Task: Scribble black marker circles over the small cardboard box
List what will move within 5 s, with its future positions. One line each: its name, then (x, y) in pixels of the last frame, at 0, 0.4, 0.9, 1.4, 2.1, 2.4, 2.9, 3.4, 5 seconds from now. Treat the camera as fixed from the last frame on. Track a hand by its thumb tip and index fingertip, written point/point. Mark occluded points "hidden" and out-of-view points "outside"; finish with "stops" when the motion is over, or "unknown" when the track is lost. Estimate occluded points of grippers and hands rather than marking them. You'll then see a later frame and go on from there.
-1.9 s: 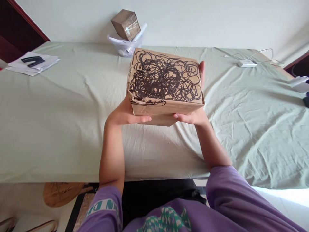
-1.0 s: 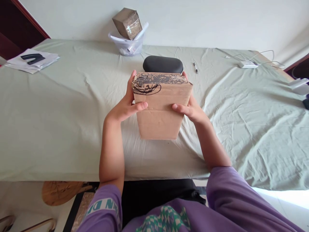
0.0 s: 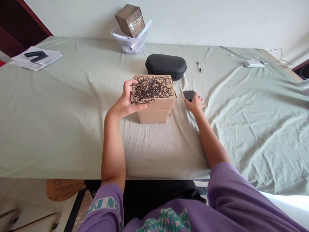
scribbled cardboard box: (158, 96) (156, 98) (158, 97) (158, 97) (162, 100) (166, 101) (167, 101) hidden (151, 94)
black marker: hidden hidden hidden (185, 91) (213, 94) (210, 108) (219, 101) (193, 97) (192, 98)
black marker cap: hidden hidden hidden (184, 83) hidden hidden hidden (174, 105) (179, 86)
right hand: (185, 96)/(193, 92) (183, 102)/(189, 94) (176, 105)/(170, 104) (182, 97)/(179, 97) (198, 85)/(194, 78) (186, 98)/(180, 103) (187, 101)/(188, 108) (183, 89)/(181, 92) (182, 90)/(180, 88)

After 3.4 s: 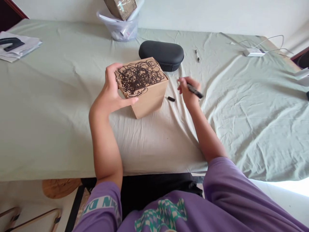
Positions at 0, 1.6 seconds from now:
black marker cap: (171, 99) (176, 77)

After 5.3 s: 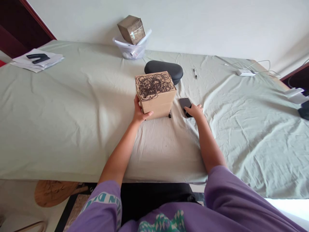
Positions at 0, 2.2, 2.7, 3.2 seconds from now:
scribbled cardboard box: (155, 95) (160, 79) (157, 78) (154, 78)
black smartphone: (186, 107) (194, 115) hidden hidden
left hand: (153, 116)/(139, 94) (140, 122)/(112, 50) unknown
right hand: (185, 108)/(190, 107) (181, 118)/(198, 55) unknown

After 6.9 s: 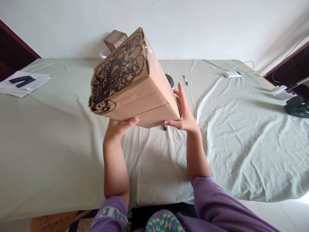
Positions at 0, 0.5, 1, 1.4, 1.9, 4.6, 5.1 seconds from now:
scribbled cardboard box: (135, 84) (135, 111) (129, 106) (146, 109) (126, 96) (155, 105) (151, 108)
left hand: (139, 117)/(124, 92) (136, 146)/(90, 88) (106, 141)/(57, 93) (131, 133)/(117, 98) unknown
right hand: (164, 129)/(177, 82) (161, 134)/(169, 94) (161, 140)/(169, 90) (161, 137)/(177, 87) (157, 142)/(163, 89) unknown

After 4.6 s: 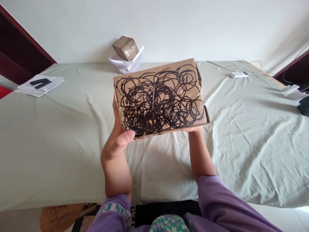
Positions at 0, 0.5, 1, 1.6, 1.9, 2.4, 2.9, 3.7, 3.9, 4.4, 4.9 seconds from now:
scribbled cardboard box: hidden hidden (154, 110) (154, 116) (154, 121) (142, 122) (161, 136) (157, 138) (157, 137) (154, 135) (147, 138)
black marker: hidden hidden (170, 130) (166, 112) (167, 113) (183, 104) (197, 108) (184, 112) (186, 108) (191, 106) (168, 111)
left hand: (130, 133)/(130, 99) (143, 130)/(119, 92) (140, 122)/(111, 82) (140, 126)/(109, 82) (141, 129)/(105, 83) (137, 130)/(107, 85) (146, 140)/(143, 103) (144, 134)/(140, 111) (144, 134)/(140, 111) (139, 128)/(137, 108) (131, 118)/(124, 102)

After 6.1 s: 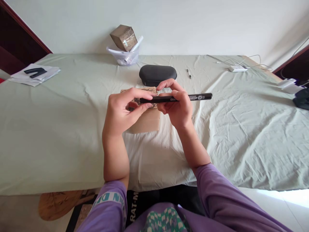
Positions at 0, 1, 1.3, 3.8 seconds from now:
black marker: (178, 98) (164, 103) (161, 114) hidden
black marker cap: (147, 100) (163, 98) hidden hidden
left hand: (150, 103)/(151, 98) (143, 114)/(135, 86) (142, 115)/(133, 83) unknown
right hand: (169, 86)/(160, 92) (166, 106)/(160, 99) (168, 108)/(164, 98) unknown

